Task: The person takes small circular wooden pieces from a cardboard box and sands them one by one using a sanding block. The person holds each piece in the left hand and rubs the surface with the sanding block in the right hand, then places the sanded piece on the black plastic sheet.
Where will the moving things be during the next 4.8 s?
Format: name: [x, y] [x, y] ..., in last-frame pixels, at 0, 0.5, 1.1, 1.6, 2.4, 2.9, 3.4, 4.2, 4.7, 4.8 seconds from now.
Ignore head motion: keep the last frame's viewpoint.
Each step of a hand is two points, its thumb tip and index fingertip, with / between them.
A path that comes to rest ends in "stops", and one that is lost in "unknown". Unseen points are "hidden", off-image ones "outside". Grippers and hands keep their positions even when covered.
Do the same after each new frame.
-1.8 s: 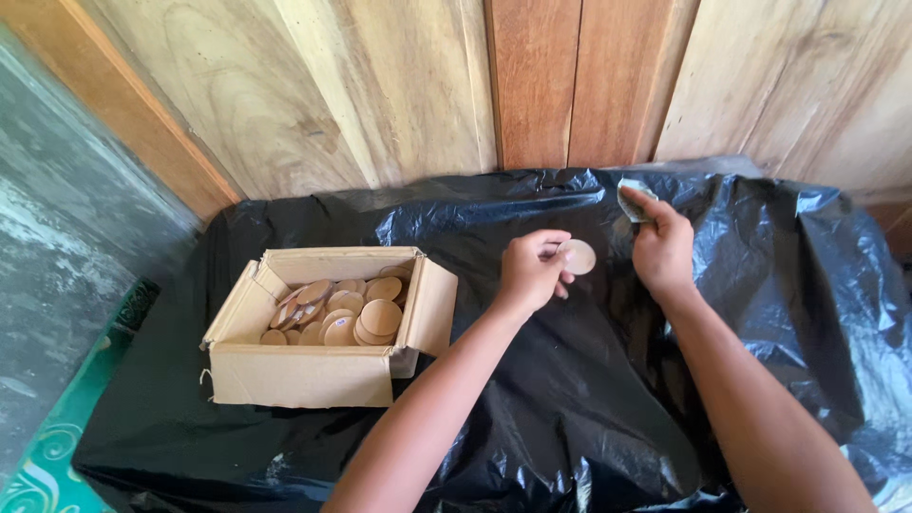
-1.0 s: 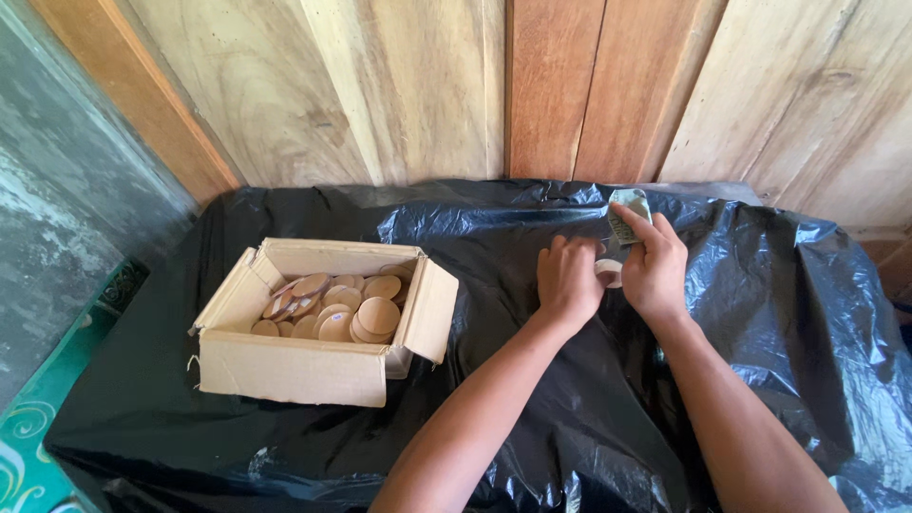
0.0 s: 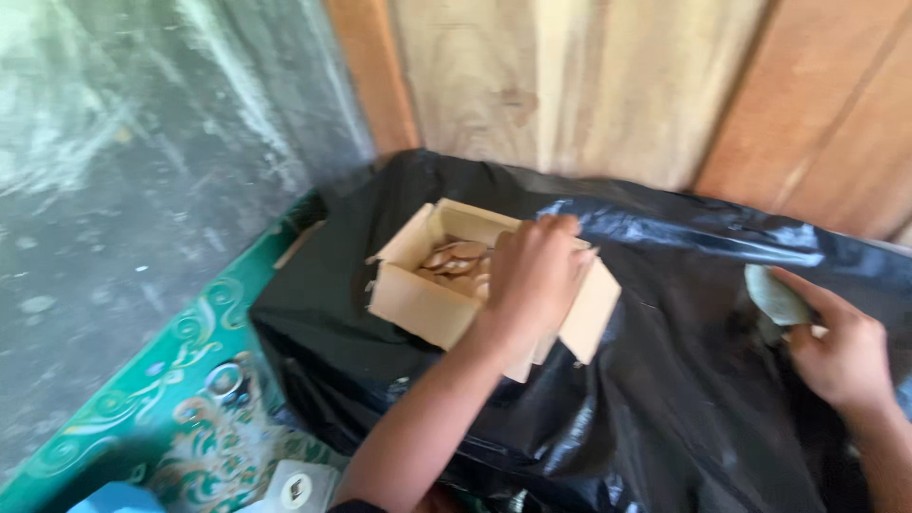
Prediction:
round wooden disc: [531, 295] [530, 295] [552, 236] [744, 334] [693, 306] [698, 300] [686, 296] [677, 286] stops
gray-green sandpaper piece: [775, 298] [768, 302] [762, 303] [781, 294] [748, 301] [740, 311] [734, 308] [691, 321] [689, 325] [698, 318]
left hand: [588, 253]/[570, 243] [529, 303]/[521, 276] [547, 227]/[534, 231] [748, 335]/[730, 349] [688, 300]/[688, 302] [675, 294]/[686, 284] [672, 291]/[677, 285] [667, 294]/[665, 289] stops
right hand: [804, 332]/[778, 271] [783, 317]/[760, 277] [787, 329]/[759, 276] [785, 315]/[776, 272] [777, 330]/[743, 268] [742, 319]/[726, 283] [737, 322]/[725, 283] [720, 338]/[685, 308] [716, 339]/[679, 314] [718, 333]/[690, 306]

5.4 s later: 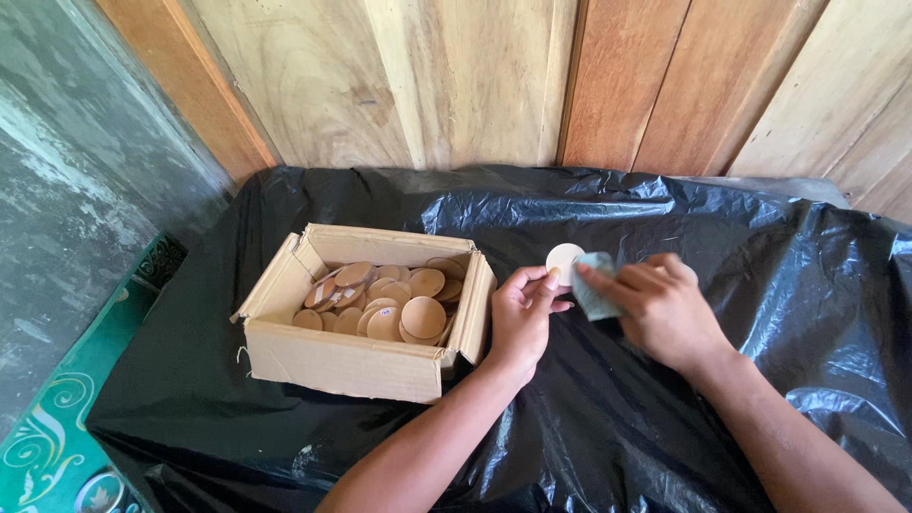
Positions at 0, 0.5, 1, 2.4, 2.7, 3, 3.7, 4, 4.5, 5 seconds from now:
gray-green sandpaper piece: [596, 286] [586, 297] [582, 304] [581, 305] [586, 297] [599, 282] [576, 308] [591, 293] [582, 304] [579, 309]
right hand: [619, 294]/[588, 279] [612, 302]/[578, 291] [602, 309]/[572, 298] [601, 310]/[569, 298] [608, 304]/[573, 292] [627, 293]/[588, 273] [600, 311]/[567, 306] [609, 297]/[579, 288] [596, 308]/[565, 300] [598, 312]/[567, 306]

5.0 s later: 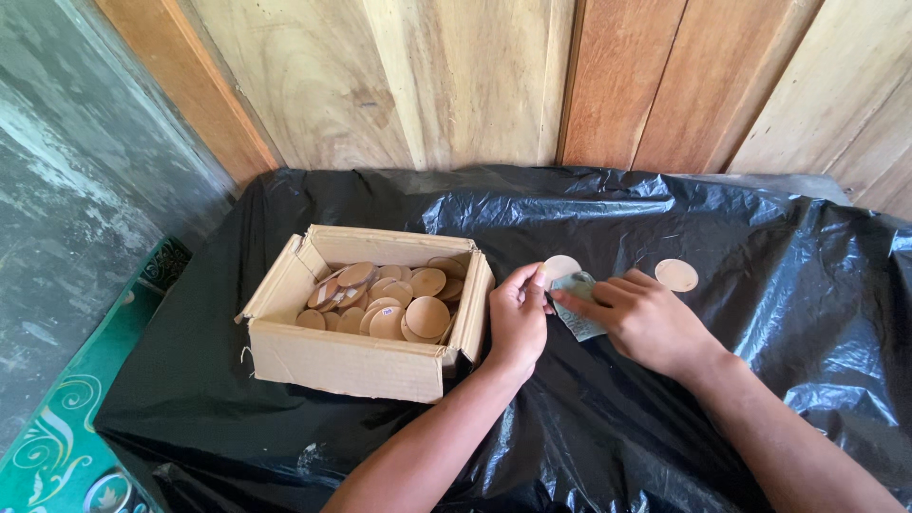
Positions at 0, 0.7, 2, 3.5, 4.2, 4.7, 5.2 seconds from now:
gray-green sandpaper piece: [579, 306] [598, 283] [593, 285] [587, 289] [601, 278] [592, 287] [581, 300]
right hand: [597, 310]/[567, 304] [625, 293]/[586, 278] [614, 299]/[580, 275] [609, 299]/[572, 291] [623, 288]/[586, 278] [621, 300]/[580, 289] [607, 311]/[566, 303]

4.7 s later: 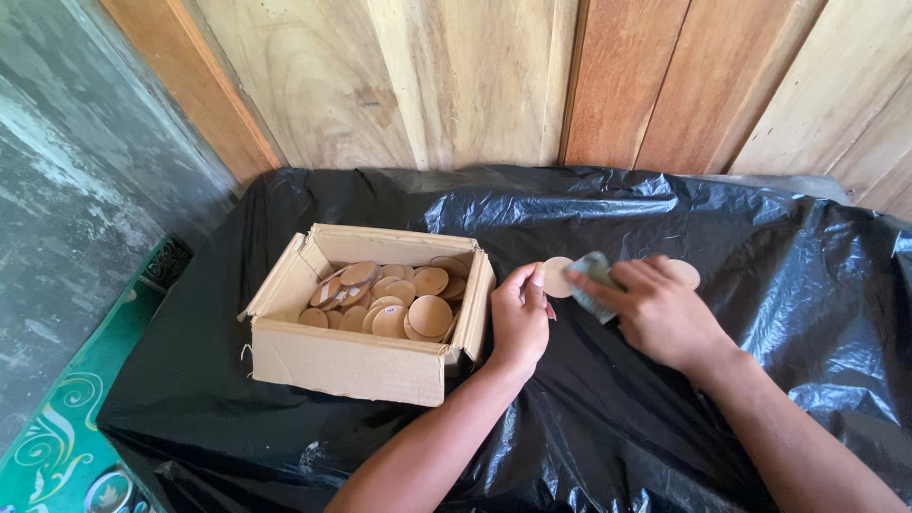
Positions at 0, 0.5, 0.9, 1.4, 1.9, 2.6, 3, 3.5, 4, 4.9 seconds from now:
round wooden disc: [560, 276] [560, 274] [559, 275] [559, 272] [561, 274] [573, 288] [578, 292] [572, 292] [565, 281] [567, 270]
gray-green sandpaper piece: [594, 286] [583, 300] [587, 292] [582, 297] [579, 299] [601, 280] [603, 281] [593, 287] [586, 294] [584, 297]
left hand: [539, 273]/[548, 267] [538, 273]/[546, 265] [537, 273]/[546, 266] [537, 273]/[545, 266] [540, 272]/[549, 267] [550, 276]/[560, 268] [555, 279]/[567, 271] [552, 279]/[565, 273] [551, 278]/[562, 273] [550, 275]/[555, 267]
right hand: [623, 299]/[582, 288] [609, 311]/[568, 303] [614, 303]/[574, 294] [610, 309]/[568, 296] [606, 311]/[564, 301] [624, 291]/[589, 285] [632, 293]/[592, 288] [621, 298]/[582, 294] [617, 306]/[580, 302] [614, 309]/[569, 301]

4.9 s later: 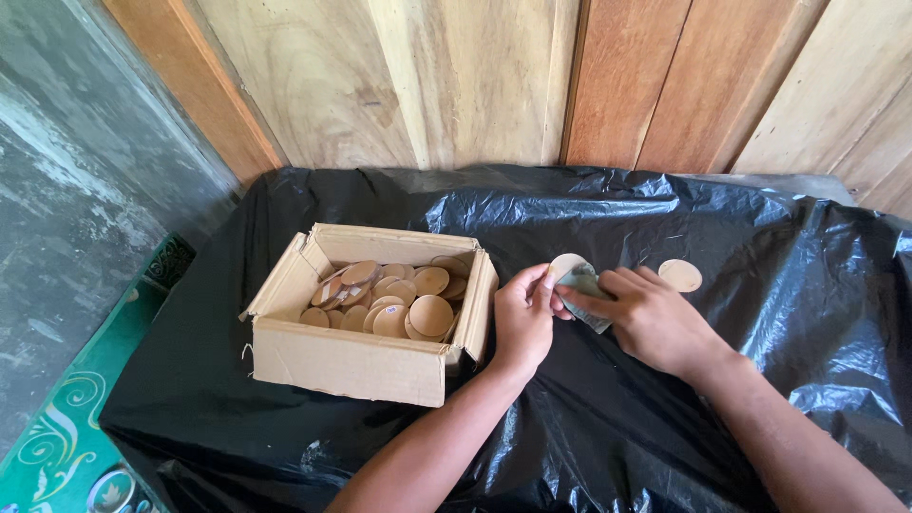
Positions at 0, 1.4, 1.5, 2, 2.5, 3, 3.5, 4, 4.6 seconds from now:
round wooden disc: [567, 269] [565, 263] [566, 265] [566, 266] [567, 268] [564, 271] [564, 271] [564, 273] [573, 288]
gray-green sandpaper piece: [584, 296] [584, 294] [596, 280] [604, 276] [604, 273] [594, 285] [580, 297] [579, 298] [606, 269]
right hand: [614, 308]/[570, 301] [606, 306]/[572, 300] [623, 293]/[586, 278] [631, 295]/[590, 273] [630, 291]/[586, 270] [620, 299]/[576, 282] [612, 313]/[567, 301] [609, 312]/[570, 306] [628, 288]/[591, 278]

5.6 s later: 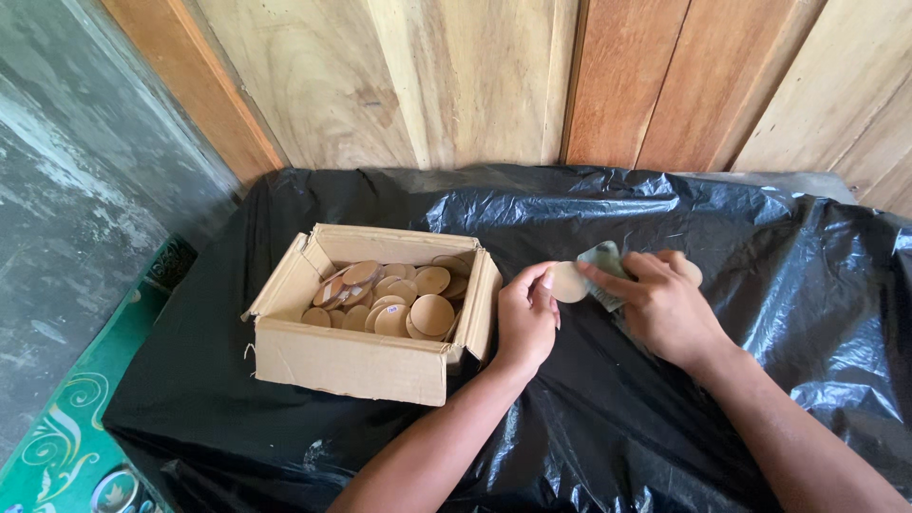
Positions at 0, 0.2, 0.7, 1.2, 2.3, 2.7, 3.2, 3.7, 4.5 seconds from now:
round wooden disc: [569, 282] [560, 274] [559, 273] [559, 271] [562, 266] [564, 266] stops
gray-green sandpaper piece: [606, 275] [584, 294] [587, 290] [589, 286] [595, 281] [600, 276] [590, 283] [585, 290] [608, 271]
right hand: [630, 296]/[590, 276] [616, 312]/[572, 302] [620, 308]/[574, 296] [619, 307]/[580, 293] [621, 300]/[579, 283] [625, 293]/[585, 276] [618, 304]/[577, 284] [619, 312]/[572, 294] [630, 288]/[590, 268]

